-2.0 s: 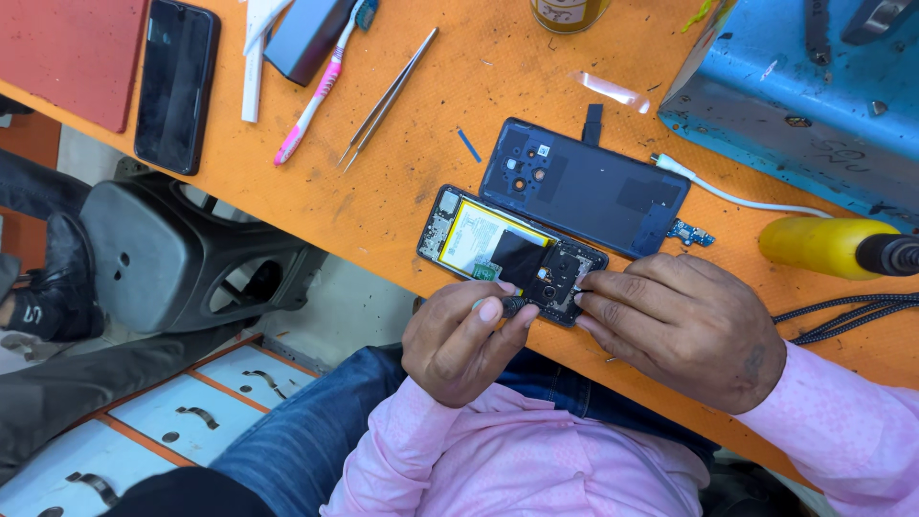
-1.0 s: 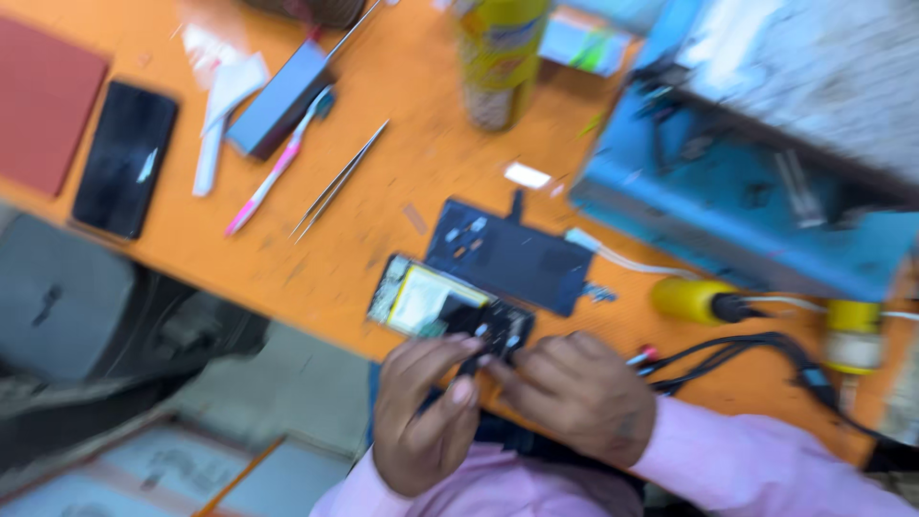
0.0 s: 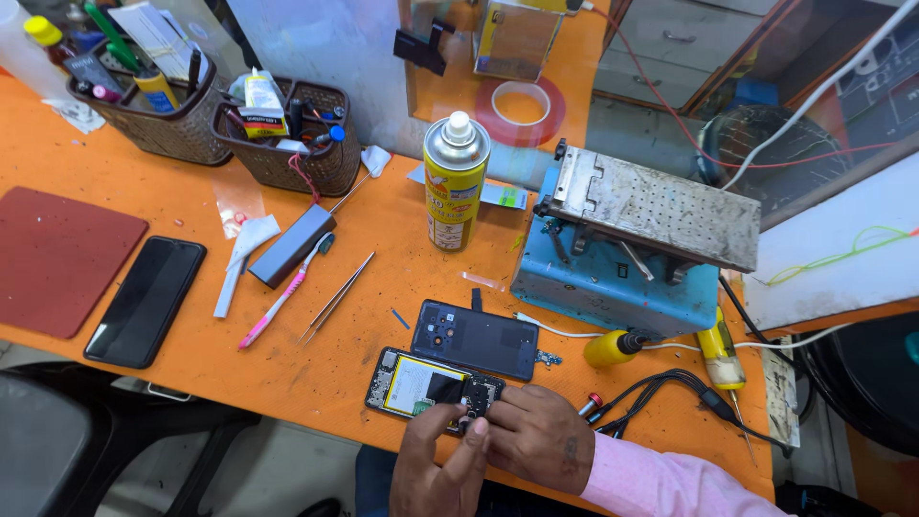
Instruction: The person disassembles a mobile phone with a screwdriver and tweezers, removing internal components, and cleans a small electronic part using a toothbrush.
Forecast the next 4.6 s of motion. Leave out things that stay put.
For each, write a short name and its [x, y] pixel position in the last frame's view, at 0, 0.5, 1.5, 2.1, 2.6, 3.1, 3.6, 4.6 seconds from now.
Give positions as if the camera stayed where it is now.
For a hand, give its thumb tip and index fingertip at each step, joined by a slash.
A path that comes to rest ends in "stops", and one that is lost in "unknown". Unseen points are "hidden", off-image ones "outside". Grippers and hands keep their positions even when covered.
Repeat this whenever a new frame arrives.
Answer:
dark precision screwdriver: [467, 421] [457, 427] [371, 408] [372, 334] [365, 338] stops
opened phone with cracked screen: [435, 391] [436, 393] [446, 402] [449, 400] [447, 401] [469, 413] [472, 408] [475, 400]
left hand: [485, 439]/[481, 421] [467, 443]/[479, 423] [385, 405]/[346, 399] [378, 344]/[371, 334] [388, 391]/[379, 367] [419, 415]/[410, 393] [452, 371]/[450, 314] [425, 372]/[443, 301]
right hand: [483, 449]/[475, 430] [484, 452]/[475, 430] [488, 455]/[485, 433] [491, 482]/[490, 466] [498, 443]/[511, 390] [507, 454]/[519, 392] [493, 476]/[489, 425] [523, 393]/[527, 358]

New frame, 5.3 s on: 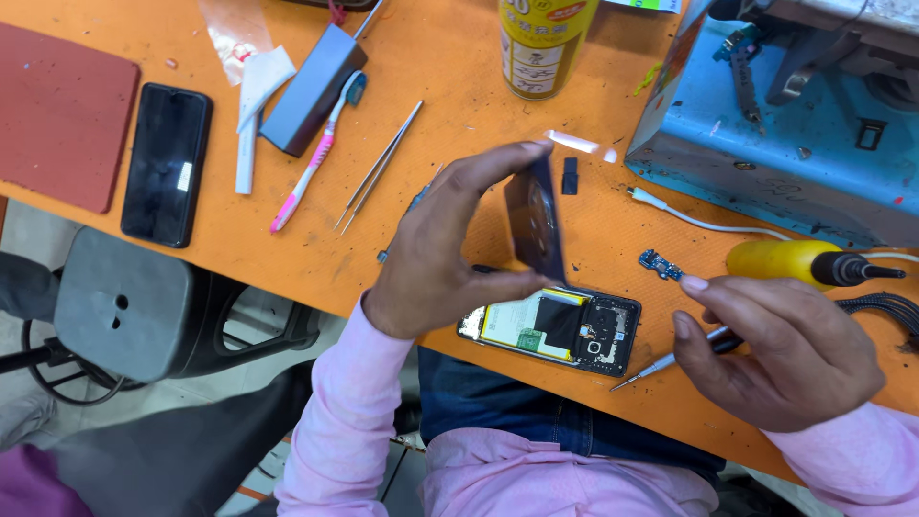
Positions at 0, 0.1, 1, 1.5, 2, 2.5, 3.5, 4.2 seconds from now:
opened phone with cracked screen: [550, 320] [550, 320] [556, 319] [554, 323] [553, 323] [405, 86] [447, 80] [447, 80]
dark blue phone back cover: [536, 218] [559, 246] [548, 320] [551, 321] [553, 318] hidden hidden hidden
left hand: [552, 283]/[531, 146] [553, 309]/[555, 183] [549, 374]/[596, 294] [549, 381]/[593, 309] [562, 346]/[583, 302] [406, 71]/[369, 29] [628, 98]/[614, 88] [486, 164]/[460, 149]
right hand: [685, 313]/[703, 282] [710, 317]/[727, 283] [632, 374]/[650, 302] [614, 383]/[625, 311] [614, 363]/[626, 303] [671, 296]/[684, 275] [656, 284]/[664, 270] [658, 284]/[669, 265]

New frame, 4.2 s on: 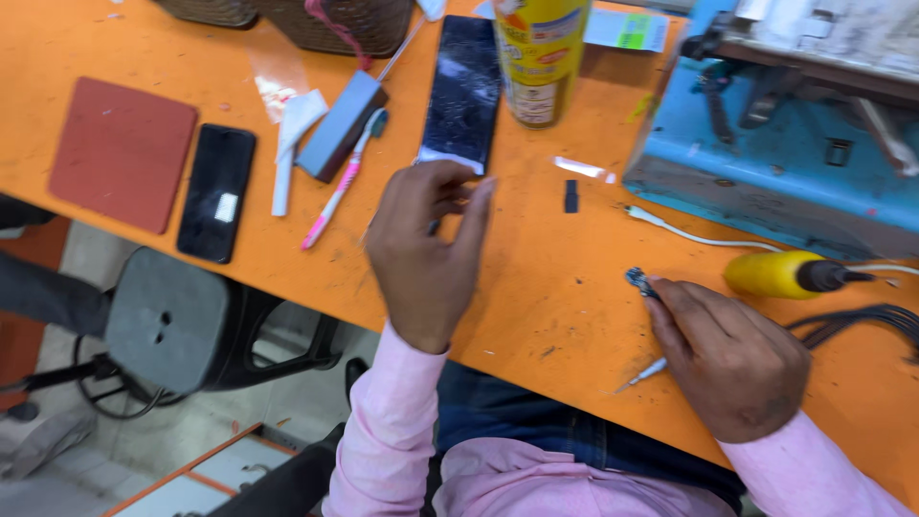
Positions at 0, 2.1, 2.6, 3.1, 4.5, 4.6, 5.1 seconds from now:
metal tweezers: hidden [353, 278] [495, 377] [518, 385] [542, 428] [533, 419] [554, 421]
small blue circuit board: [642, 283] hidden [586, 332] [591, 337] [602, 353] [594, 357] [594, 351]
left hand: [487, 185]/[464, 172] [373, 321]/[362, 309] [551, 352]/[550, 340] [559, 358]/[559, 348] [579, 386]/[580, 368] [573, 381]/[575, 365] [588, 381]/[589, 362]

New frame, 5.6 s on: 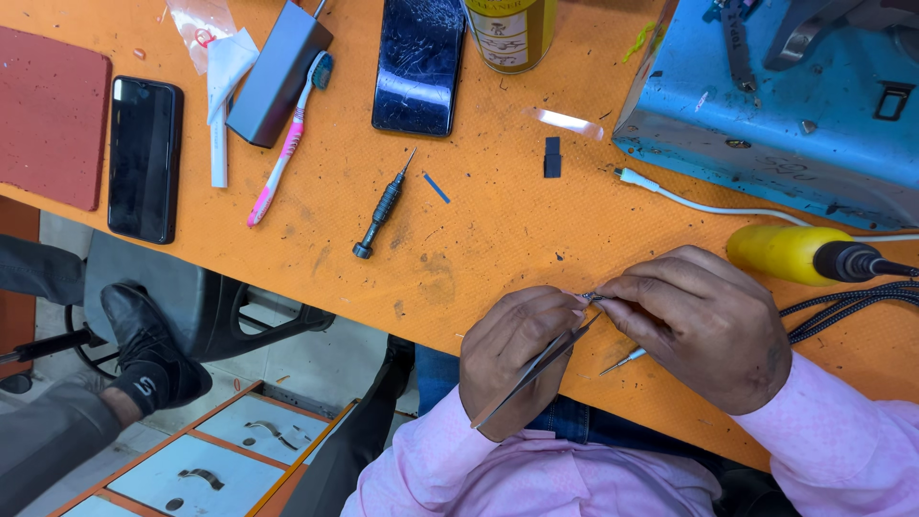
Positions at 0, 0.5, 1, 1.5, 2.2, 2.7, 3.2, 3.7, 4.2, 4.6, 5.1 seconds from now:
metal tweezers: [536, 371] [538, 370] [543, 377] [549, 377] [542, 380] [538, 376] [546, 369] [532, 379] [519, 367] [528, 377] [511, 376]

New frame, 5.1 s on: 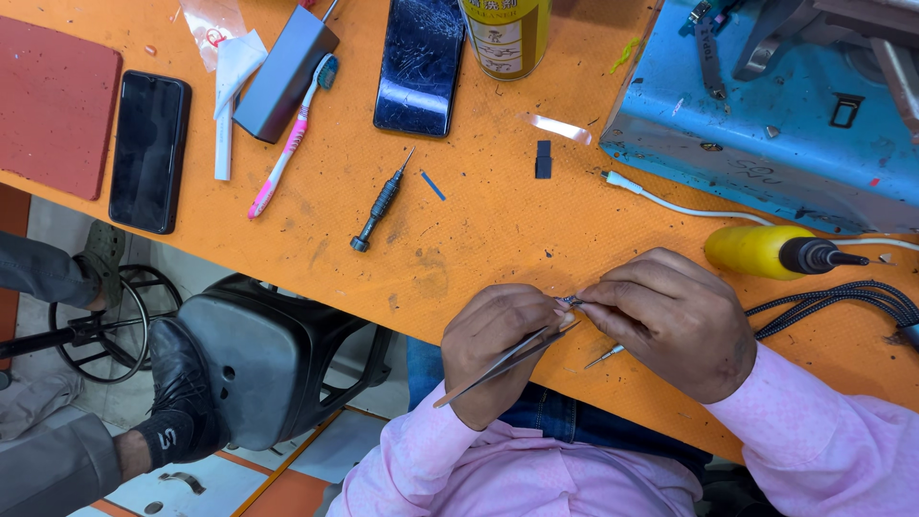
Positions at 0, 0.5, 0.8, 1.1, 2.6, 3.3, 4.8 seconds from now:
metal tweezers: [505, 363] [516, 375] [516, 377] [510, 373] [519, 380] [491, 370] [500, 334]
left hand: [562, 329]/[555, 313] [565, 331]/[564, 312] [568, 331]/[568, 313] [564, 328]/[553, 320] [566, 333]/[556, 324] [569, 328]/[552, 322] [536, 314]/[530, 304]

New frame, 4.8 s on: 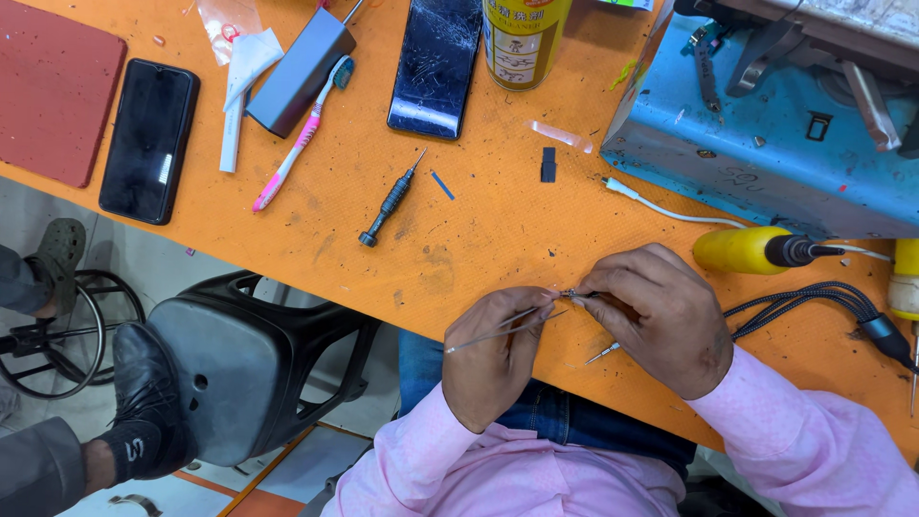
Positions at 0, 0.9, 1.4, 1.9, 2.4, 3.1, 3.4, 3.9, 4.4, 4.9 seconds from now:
metal tweezers: [504, 327] [529, 325] [528, 321] [527, 308] [525, 338] [523, 342] [516, 346] [522, 350] [523, 356] [517, 360]
left hand: [539, 310]/[534, 298] [552, 304]/[556, 295] [553, 302]/[555, 294] [553, 295]/[555, 287] [546, 318]/[549, 310] [554, 319]/[551, 309] [550, 321]/[547, 310] [555, 326]/[556, 308] stops

